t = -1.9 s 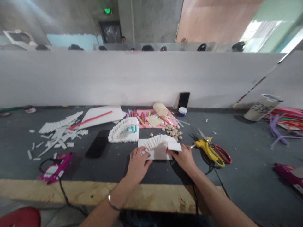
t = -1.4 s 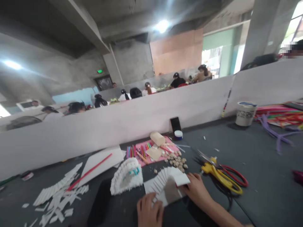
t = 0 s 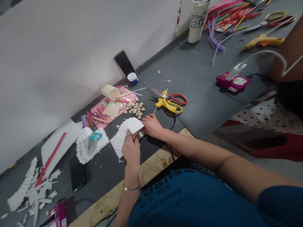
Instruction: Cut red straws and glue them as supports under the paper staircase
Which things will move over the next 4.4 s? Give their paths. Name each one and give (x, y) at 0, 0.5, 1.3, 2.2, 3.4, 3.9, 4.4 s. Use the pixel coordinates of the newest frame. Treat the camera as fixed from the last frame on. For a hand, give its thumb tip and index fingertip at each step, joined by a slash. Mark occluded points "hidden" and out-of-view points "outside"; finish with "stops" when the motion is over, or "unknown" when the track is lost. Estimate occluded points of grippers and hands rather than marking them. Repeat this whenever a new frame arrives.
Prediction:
short red straw piece: hidden hidden (131, 124) (136, 128) hidden hidden hidden
left hand: (136, 136)/(137, 135) (129, 137)/(117, 124) (128, 136)/(125, 133) (131, 141)/(127, 134) (123, 137)/(110, 131) (126, 138)/(113, 132) (121, 142)/(114, 137)
right hand: (140, 128)/(142, 128) (142, 127)/(142, 127) (141, 120)/(137, 121) (136, 126)/(136, 128) (139, 126)/(138, 123) (136, 128)/(133, 127) (137, 129)/(134, 126)

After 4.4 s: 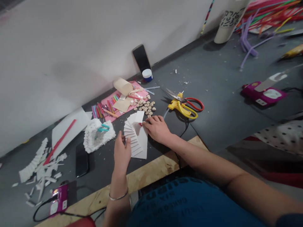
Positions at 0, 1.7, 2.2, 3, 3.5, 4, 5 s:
white paper staircase on flat base: (135, 134) (134, 134) (136, 143) (136, 140) (140, 146) (147, 144) (138, 134)
white spiral staircase with teal supports: (99, 134) hidden (103, 140) stops
right hand: (146, 127)/(143, 124) (151, 132)/(149, 129) (153, 141)/(153, 140) (154, 139)/(155, 136) (159, 153)/(158, 151) (164, 157)/(162, 157) (165, 133)/(160, 130)

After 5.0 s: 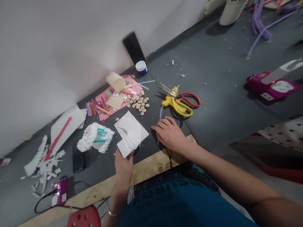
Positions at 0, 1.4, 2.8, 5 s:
white paper staircase on flat base: (130, 132) (120, 134) (117, 137) (130, 139)
left hand: (132, 150)/(125, 142) (120, 150)/(122, 148) (101, 157)/(103, 154) (127, 149)/(130, 151)
right hand: (157, 132)/(152, 129) (138, 140)/(134, 141) (137, 137)/(134, 132) (138, 133)/(134, 131)

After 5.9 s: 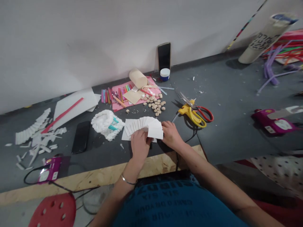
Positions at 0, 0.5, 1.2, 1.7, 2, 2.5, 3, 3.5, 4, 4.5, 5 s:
white paper staircase on flat base: (142, 128) (142, 128) (142, 128) (143, 128) (142, 128) (142, 131) (144, 133) (155, 126) (159, 127) (157, 127) (155, 124)
short red straw piece: hidden hidden hidden hidden hidden hidden hidden (157, 126) (162, 127) (164, 129) (178, 125)
left hand: (150, 136)/(148, 135) (151, 136)/(149, 137) (150, 135)/(149, 135) (150, 135)/(149, 133) (147, 139)/(146, 137) (142, 150)/(141, 140) (146, 151)/(142, 139) (142, 141)/(145, 137) (144, 142)/(149, 140) (143, 141)/(146, 140) (139, 137)/(141, 135)
right hand: (159, 133)/(158, 132) (160, 132)/(157, 132) (160, 132)/(156, 132) (159, 132)/(156, 132) (159, 132)/(156, 129) (161, 128)/(158, 124) (162, 126)/(161, 122) (169, 126)/(168, 129) (164, 130)/(165, 136) (166, 131)/(168, 138) (179, 127)/(181, 135)

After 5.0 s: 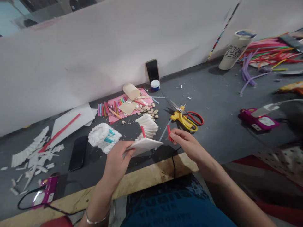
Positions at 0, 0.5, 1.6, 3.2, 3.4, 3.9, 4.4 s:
white paper staircase on flat base: (146, 134) (138, 135) stops
short red straw piece: (169, 132) (165, 134) (149, 150) (140, 143) (137, 143) (139, 145) (140, 145)
yellow hot glue gun: (178, 115) (178, 115) (178, 115) (182, 142) (174, 156) (171, 158) (172, 160)
scissors with red and yellow handles: (188, 117) (188, 117) (187, 116) (205, 111) stops
left hand: (133, 148)/(135, 145) (142, 147)/(144, 142) (150, 150)/(151, 150) (140, 145)/(142, 143) (138, 144)/(140, 143) stops
right hand: (170, 134)/(173, 142) (165, 137)/(167, 142) (192, 116)/(193, 115) (175, 151)/(172, 151) (166, 164)/(170, 165) (159, 167)/(169, 166) (159, 169)/(172, 167)

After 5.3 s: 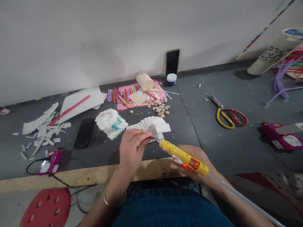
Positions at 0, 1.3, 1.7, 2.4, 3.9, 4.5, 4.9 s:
short red straw piece: (150, 137) (152, 137) (144, 131) (145, 131) (146, 132) (152, 143) (160, 142)
yellow hot glue gun: (184, 158) (185, 158) (188, 157) (181, 160) (182, 161) (206, 112) (210, 116)
left hand: (149, 138)/(152, 135) (151, 139)/(155, 136) (144, 131)/(143, 130) (143, 127)/(146, 133) (145, 128)/(147, 133) (153, 141)/(150, 143) (163, 144)/(160, 145)
right hand: (169, 164)/(180, 164) (170, 163)/(184, 164) (171, 162)/(182, 163) (165, 163)/(176, 164) (167, 161)/(178, 164) (200, 117)/(208, 119) (173, 148)/(172, 145)

